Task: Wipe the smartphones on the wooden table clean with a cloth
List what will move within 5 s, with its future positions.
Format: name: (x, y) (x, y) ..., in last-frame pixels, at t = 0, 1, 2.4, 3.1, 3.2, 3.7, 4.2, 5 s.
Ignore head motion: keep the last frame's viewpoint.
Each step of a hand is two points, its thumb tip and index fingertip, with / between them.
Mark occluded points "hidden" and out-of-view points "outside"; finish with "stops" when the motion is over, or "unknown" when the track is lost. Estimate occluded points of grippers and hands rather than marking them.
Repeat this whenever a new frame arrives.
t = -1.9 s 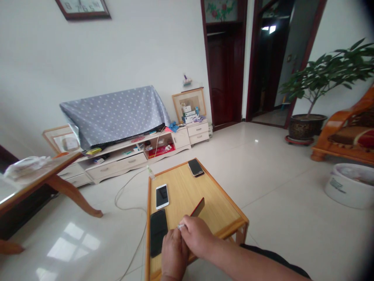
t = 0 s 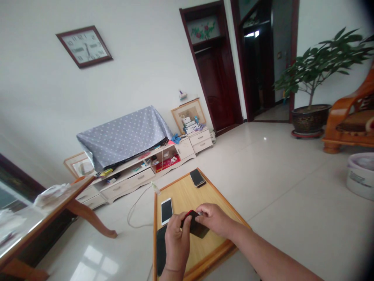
red-edged smartphone with dark blue back: (197, 224) (186, 229) (176, 224) (179, 224) stops
small whitish-gray cleaning cloth: (202, 213) (194, 213) (178, 214) (181, 216) (185, 211) (184, 213) (182, 216) (182, 213)
left hand: (189, 220)/(190, 215) (181, 219)/(182, 213) (178, 226)/(179, 220) (181, 228)/(182, 221) stops
right hand: (197, 219)/(196, 219) (187, 217)/(189, 218) (177, 215)/(177, 215) (181, 214)/(183, 212) (183, 211)/(186, 209) (182, 213)/(185, 211) (182, 213)/(184, 213) (182, 213)/(182, 214)

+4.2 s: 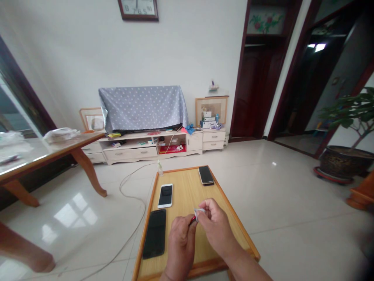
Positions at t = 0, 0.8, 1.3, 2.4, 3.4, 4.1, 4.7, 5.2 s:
red-edged smartphone with dark blue back: (193, 220) (193, 219) (193, 219) (196, 224) (197, 214) (200, 217) (200, 219) (198, 219)
small whitish-gray cleaning cloth: (199, 212) (200, 208) (201, 214) (209, 218) hidden (219, 199) (213, 205) (203, 217)
left hand: (195, 226)/(197, 219) (194, 224)/(197, 217) (195, 224)/(196, 218) (203, 224)/(195, 219) (194, 224)/(194, 219) (197, 228)/(198, 222) stops
right hand: (200, 209)/(201, 209) (201, 209)/(199, 210) (201, 213)/(196, 213) (202, 223)/(200, 221) unknown

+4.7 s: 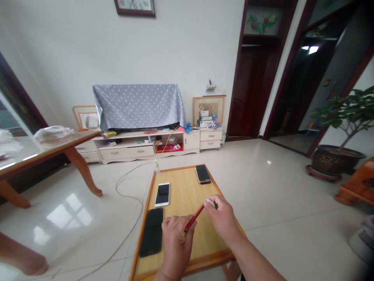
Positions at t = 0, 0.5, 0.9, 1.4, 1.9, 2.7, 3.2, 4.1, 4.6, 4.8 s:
small whitish-gray cleaning cloth: (210, 202) (200, 214) (201, 212) (210, 201) (207, 205) (212, 202) (212, 201) (209, 204) (209, 205) (216, 198)
right hand: (206, 202)/(206, 206) (198, 212)/(197, 215) (198, 211)/(198, 214) (206, 201)/(206, 205) (204, 204)/(203, 207) (208, 201)/(208, 205) (208, 202)/(208, 206) (206, 203)/(206, 208) (205, 204)/(205, 209) (215, 196)/(213, 199)

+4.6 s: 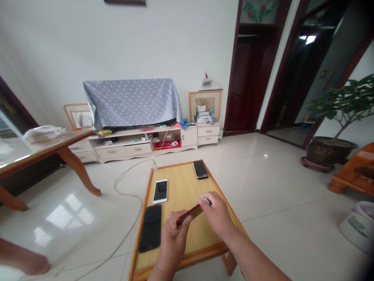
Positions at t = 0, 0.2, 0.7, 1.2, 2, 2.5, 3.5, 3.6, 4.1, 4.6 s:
red-edged smartphone with dark blue back: (192, 213) (193, 212) (190, 218) (186, 210) (189, 217) (188, 218) (193, 215) (194, 215) (198, 224) (190, 218)
small whitish-gray cleaning cloth: (205, 201) (212, 193) (200, 209) (202, 198) (196, 207) (193, 213) (200, 200) (200, 199) (202, 199) (199, 202)
left hand: (190, 220)/(191, 214) (188, 217)/(189, 213) (191, 217)/(192, 215) (186, 216)/(187, 210) (190, 219)/(194, 217) (190, 219)/(194, 221) (193, 215)/(194, 210) (193, 215)/(194, 208) (195, 216)/(198, 208) (184, 209)/(186, 201)
right hand: (201, 200)/(201, 204) (211, 191)/(209, 194) (197, 211)/(194, 212) (199, 196)/(199, 200) (193, 208)/(192, 210) (191, 211)/(190, 212) (198, 199)/(197, 197) (196, 199)/(196, 197) (196, 199)/(194, 198) (196, 202)/(194, 206)

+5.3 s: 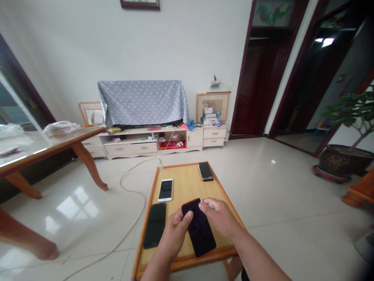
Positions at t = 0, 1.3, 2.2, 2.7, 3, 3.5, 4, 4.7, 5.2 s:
red-edged smartphone with dark blue back: (199, 227) (201, 217) (205, 221) (224, 239) (224, 239) (224, 239) (224, 239) (224, 239) (204, 231)
small whitish-gray cleaning cloth: (206, 204) (216, 211) (217, 212) (209, 221) (198, 221) (208, 229) (215, 237) (208, 229) (209, 220)
left hand: (194, 213)/(198, 205) (199, 229)/(194, 212) (204, 233)/(197, 216) (206, 215)/(205, 217) (196, 212)/(194, 216) (203, 221)/(197, 220) (217, 234)/(212, 234) (204, 227)/(201, 225) (200, 250)/(185, 221)
right hand: (202, 204)/(201, 213) (212, 204)/(214, 209) (217, 215)/(212, 208) (213, 225)/(207, 218) (219, 213)/(216, 216) (216, 224)/(215, 226) (220, 228)/(219, 232) (212, 226)/(206, 223) (211, 215)/(210, 215)

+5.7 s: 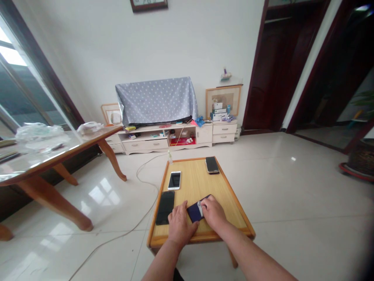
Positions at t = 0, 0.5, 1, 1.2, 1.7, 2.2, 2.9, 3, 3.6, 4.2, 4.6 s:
small whitish-gray cleaning cloth: (200, 207) (193, 208) (188, 207) (194, 202) (192, 208) (192, 213) (213, 197) (210, 198) (202, 203) (196, 209) (196, 210)
right hand: (205, 207)/(201, 207) (197, 211)/(194, 214) (190, 208)/(190, 213) (196, 202)/(196, 205) (195, 208)/(195, 210) (198, 215)/(195, 216) (216, 199)/(215, 200) (212, 202)/(210, 202) (204, 210)/(199, 208) (198, 217)/(194, 209) (196, 217)/(189, 211)

